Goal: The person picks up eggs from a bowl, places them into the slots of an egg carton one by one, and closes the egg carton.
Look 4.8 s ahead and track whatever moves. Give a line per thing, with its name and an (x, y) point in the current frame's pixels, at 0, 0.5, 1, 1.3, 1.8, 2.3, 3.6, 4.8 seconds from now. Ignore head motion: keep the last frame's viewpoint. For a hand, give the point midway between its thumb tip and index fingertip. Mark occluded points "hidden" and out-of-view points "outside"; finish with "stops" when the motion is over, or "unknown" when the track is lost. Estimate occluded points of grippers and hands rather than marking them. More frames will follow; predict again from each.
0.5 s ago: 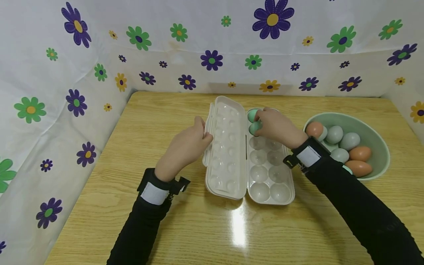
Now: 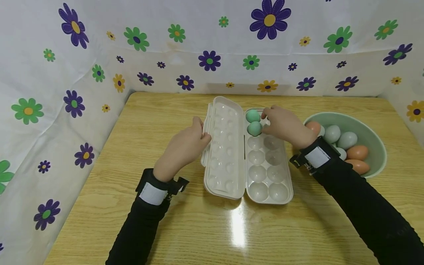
brown egg: (313, 128) (313, 128) (313, 128) (313, 128) (313, 128) (311, 130) (312, 125) (278, 116)
right hand: (254, 125) (259, 124) (269, 123) (276, 121) (291, 120) (299, 125) (298, 125) (267, 117)

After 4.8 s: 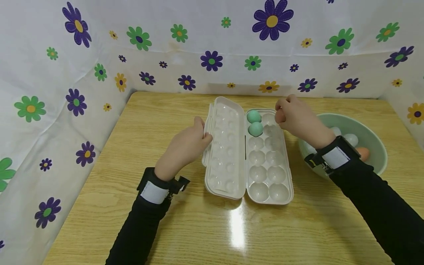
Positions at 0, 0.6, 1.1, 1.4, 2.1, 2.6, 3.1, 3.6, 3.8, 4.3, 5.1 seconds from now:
brown egg: (280, 116) (270, 123) (269, 128) stops
right hand: (269, 117) (258, 123) (256, 126) (256, 127) (256, 129) (256, 129) (257, 129) (258, 128) (261, 128) (281, 128) (302, 128)

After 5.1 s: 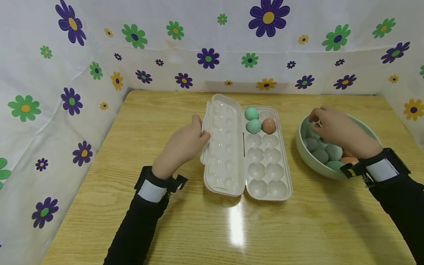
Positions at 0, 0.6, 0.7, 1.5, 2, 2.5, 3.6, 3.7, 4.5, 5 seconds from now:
pale gray-blue egg: (329, 132) (329, 132) (329, 132) (326, 140) (324, 141) (323, 141) (321, 117) (319, 112) (276, 110) (271, 111)
right hand: (299, 125) (311, 132) (311, 132) (313, 139) (310, 140) (309, 141) (307, 121) (304, 116) (263, 114) (259, 114)

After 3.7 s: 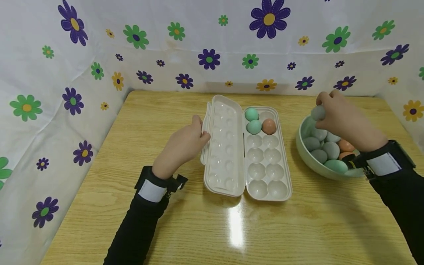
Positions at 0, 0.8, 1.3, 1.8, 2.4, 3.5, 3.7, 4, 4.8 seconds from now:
pale gray-blue egg: (319, 113) (276, 110) (272, 112) (268, 110) stops
right hand: (304, 116) (263, 115) (260, 115) (259, 111) (256, 113) (256, 113) (257, 112) (262, 113) (305, 125)

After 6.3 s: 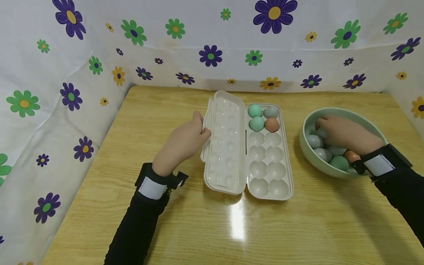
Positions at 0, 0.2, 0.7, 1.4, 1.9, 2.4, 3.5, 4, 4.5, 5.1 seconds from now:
pale gray-blue egg: (322, 132) (323, 131) (324, 124) (274, 124) (257, 134) (256, 138) stops
right hand: (306, 134) (306, 133) (306, 127) (261, 128) (244, 137) (244, 140) (246, 139) (248, 137) (274, 128) (312, 127)

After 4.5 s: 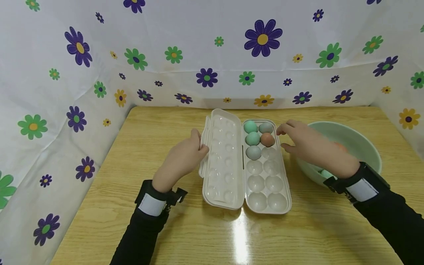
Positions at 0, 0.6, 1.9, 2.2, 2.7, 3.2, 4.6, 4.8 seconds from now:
pale gray-blue egg: (328, 157) (328, 157) (326, 154) (328, 151) (327, 142) (309, 134) (267, 150) (267, 150)
right hand: (269, 141) (304, 139) (308, 155) (309, 152) (306, 143) (289, 135) (253, 151) (252, 151)

